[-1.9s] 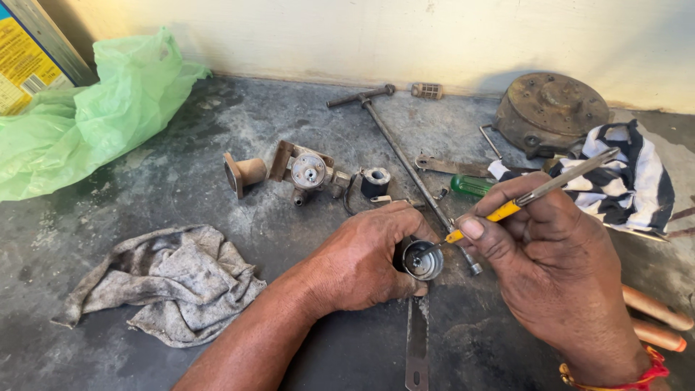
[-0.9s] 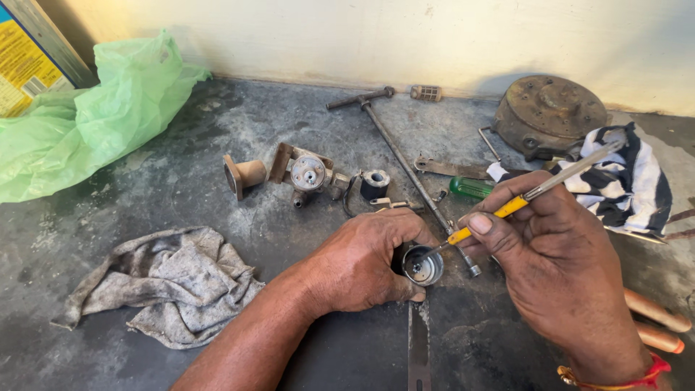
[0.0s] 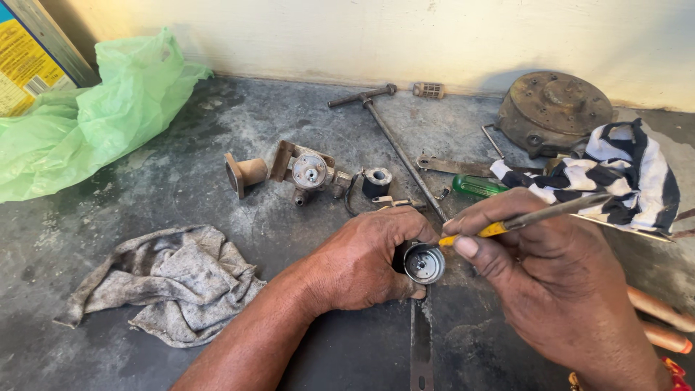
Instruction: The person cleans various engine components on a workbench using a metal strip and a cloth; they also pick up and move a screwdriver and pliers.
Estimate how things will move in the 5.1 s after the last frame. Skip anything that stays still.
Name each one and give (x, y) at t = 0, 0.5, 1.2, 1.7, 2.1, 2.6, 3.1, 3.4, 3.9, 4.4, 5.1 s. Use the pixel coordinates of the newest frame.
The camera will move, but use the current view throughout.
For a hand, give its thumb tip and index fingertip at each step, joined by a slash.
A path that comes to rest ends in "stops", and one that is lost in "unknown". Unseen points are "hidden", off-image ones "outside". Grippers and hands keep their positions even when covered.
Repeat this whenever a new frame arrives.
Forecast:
small metal cylindrical filter with red-and-white end: (424, 263) (421, 262) (422, 266) (421, 267) (422, 268) (422, 264) (424, 264) (422, 266) (423, 261) (421, 201) (415, 229)
yellow-handled thin screwdriver: (495, 229) (492, 234) (510, 235) (500, 237) (503, 229) (504, 222) (512, 222) (487, 233) (549, 214) (632, 193) (560, 205)
left hand: (420, 296)/(432, 251) (415, 296)/(426, 257) (421, 299)/(440, 255) (422, 297)/(445, 247) (420, 296)/(441, 253) (422, 294)/(442, 246) (424, 295)/(438, 252) (427, 298)/(430, 246) (432, 295)/(442, 244) (396, 195)/(420, 187) (409, 271)/(440, 200)
right hand: (462, 250)/(457, 240) (467, 257)/(453, 252) (475, 256)/(465, 240) (460, 257)/(460, 239) (468, 246)/(469, 230) (465, 235)/(477, 225) (467, 232)/(472, 218) (449, 241)/(455, 236) (499, 195)/(497, 180) (615, 177)/(618, 169) (528, 195)/(534, 175)

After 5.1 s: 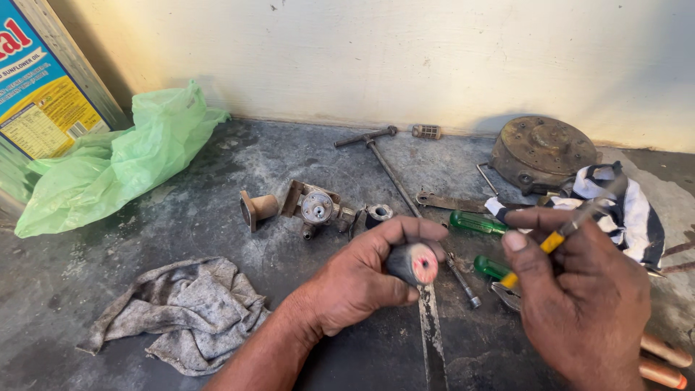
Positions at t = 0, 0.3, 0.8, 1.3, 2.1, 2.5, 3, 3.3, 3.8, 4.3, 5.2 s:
small metal cylindrical filter with red-and-white end: (414, 264) (429, 290) (424, 303) (417, 298) (457, 306) (457, 306) (444, 310) (430, 312) (416, 315) stops
yellow-handled thin screwdriver: (552, 242) (503, 265) (497, 304) stops
dirty grey cloth: (187, 313) (187, 313) (187, 313) (187, 313) (248, 342) (623, 283) (521, 322) (511, 335) (451, 357) (453, 359) (446, 365)
left hand: (411, 302)/(439, 236) (430, 331)/(454, 263) (420, 340)/(444, 289) (421, 331)/(440, 275) (282, 288)/(268, 274) (537, 220)/(487, 168) (454, 337)/(439, 287) (444, 349)/(423, 293) (427, 357)/(409, 303) (430, 349)/(415, 300) (422, 347)/(407, 299)
right hand: (516, 234)/(522, 216) (478, 269)/(496, 245) (479, 269)/(493, 254) (541, 245)/(556, 206) (503, 236)/(509, 221) (614, 217)/(602, 192) (498, 268)/(497, 245) (485, 270)/(488, 248) (424, 310)/(425, 300) (426, 303)/(437, 299) (420, 302)/(442, 304)

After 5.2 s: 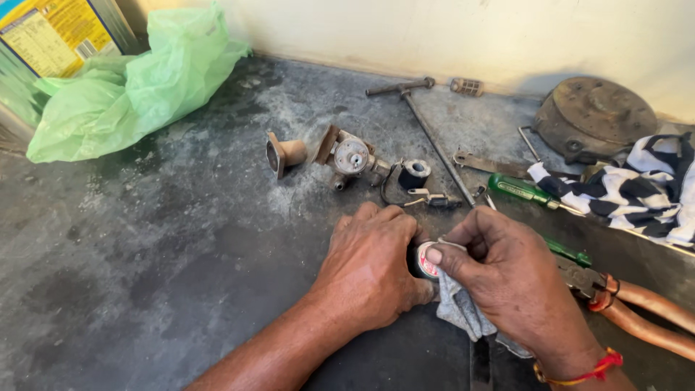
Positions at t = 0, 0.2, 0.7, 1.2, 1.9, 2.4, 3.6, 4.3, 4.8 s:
small metal cylindrical filter with red-and-white end: (427, 261) (419, 265) (424, 262) (426, 264) (407, 261) (406, 264) (412, 258) (412, 247) (409, 241)
dirty grey cloth: (462, 304) (449, 290) (513, 277) (513, 277) (441, 296) (442, 298) (451, 306) (615, 235) (615, 235)
left hand: (426, 297)/(414, 251) (423, 299)/(414, 249) (433, 306)/(425, 245) (437, 297)/(431, 243) (414, 289)/(404, 247) (418, 294)/(405, 248) (418, 288)/(408, 245) (416, 275)/(414, 234) (420, 265)/(409, 221)
right hand: (429, 253)/(450, 257) (413, 239)/(440, 247) (549, 202)/(574, 188) (489, 249)/(511, 223) (419, 248)/(430, 231) (419, 248)/(430, 241) (425, 261)/(435, 261) (496, 247)/(505, 246) (502, 274)/(494, 267)

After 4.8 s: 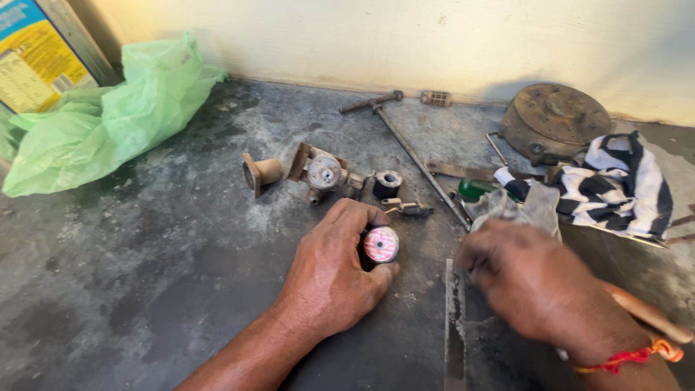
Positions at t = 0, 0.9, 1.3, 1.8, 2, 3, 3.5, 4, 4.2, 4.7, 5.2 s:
flat metal hacksaw blade strip: (455, 331) (455, 324) (451, 312) (397, 266) (385, 241) (465, 188) (474, 192) (479, 193) (482, 197) (485, 198) (489, 196)
left hand: (395, 268)/(382, 225) (399, 273)/(387, 230) (386, 277)/(389, 237) (431, 278)/(425, 253) (414, 257)/(403, 251) (397, 279)/(395, 229) (396, 278)/(391, 234) stops
right hand: (480, 272)/(472, 265) (444, 317)/(451, 261) (459, 238)/(467, 216) (434, 236)/(434, 227) (427, 247)/(414, 233) (419, 231)/(423, 223) (419, 233)/(422, 219) (419, 237)/(422, 224) stops

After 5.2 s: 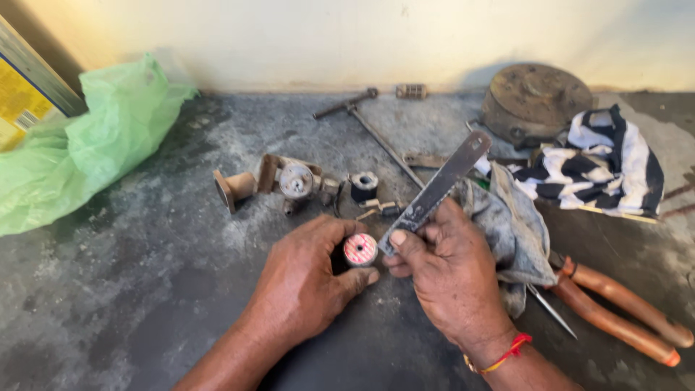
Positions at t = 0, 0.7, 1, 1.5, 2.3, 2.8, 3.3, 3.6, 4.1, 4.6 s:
flat metal hacksaw blade strip: (435, 193) (437, 196) (438, 197) (436, 202) (433, 201) (451, 192) (433, 200) (440, 192) (440, 190) (437, 187)

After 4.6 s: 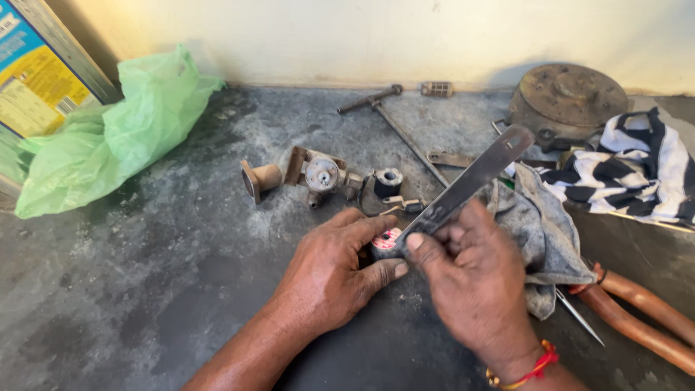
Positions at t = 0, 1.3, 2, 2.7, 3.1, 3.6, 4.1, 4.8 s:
left hand: (405, 273)/(394, 220) (393, 280)/(401, 227) (391, 279)/(398, 232) (399, 273)/(398, 230) (399, 272)/(397, 226) (402, 273)/(402, 231) (397, 279)/(403, 232) (400, 283)/(408, 234)

